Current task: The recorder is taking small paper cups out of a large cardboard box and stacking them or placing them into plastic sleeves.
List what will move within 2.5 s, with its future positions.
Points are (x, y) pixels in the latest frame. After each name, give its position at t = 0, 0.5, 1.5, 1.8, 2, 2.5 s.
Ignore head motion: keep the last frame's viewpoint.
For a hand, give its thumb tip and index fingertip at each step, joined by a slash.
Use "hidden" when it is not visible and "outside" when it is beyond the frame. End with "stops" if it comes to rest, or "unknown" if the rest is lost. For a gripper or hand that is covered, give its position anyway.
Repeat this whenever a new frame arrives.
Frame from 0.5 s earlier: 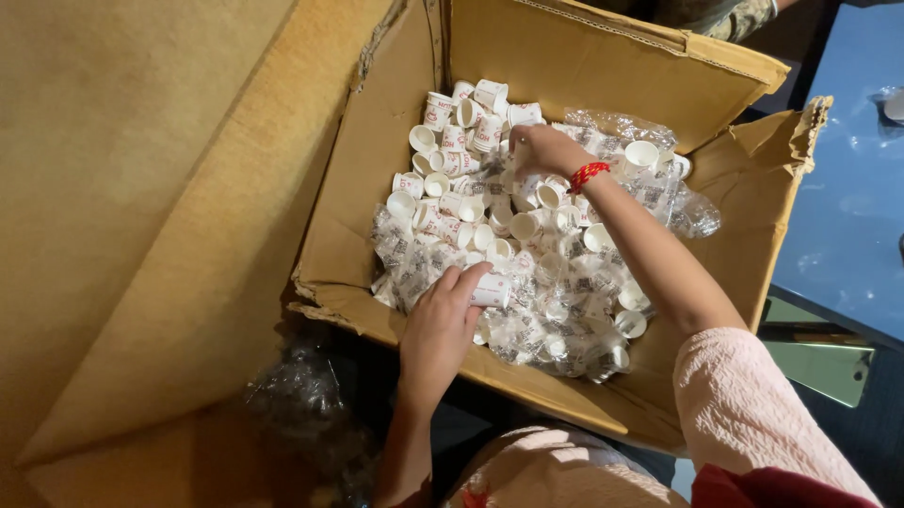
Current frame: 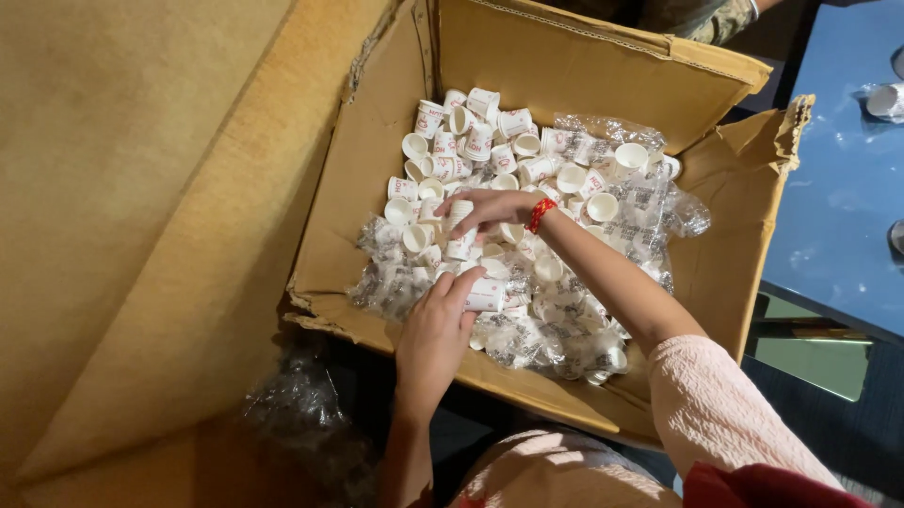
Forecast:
white printed paper cup: (484, 295) (483, 295) (472, 287) (468, 280) (465, 279) (489, 270)
stack of nested paper cups: hidden hidden (526, 147) (529, 190) (531, 214) (539, 245)
left hand: (473, 311)/(478, 269) (471, 312)/(476, 270) (471, 308)/(464, 267) (473, 297)/(455, 258) (479, 293)/(455, 256) (427, 267)/(429, 232)
right hand: (454, 223)/(441, 198) (497, 180)/(492, 167) (517, 169)/(527, 118) (524, 214)/(543, 153) (523, 242)/(539, 180) (526, 273)/(530, 215)

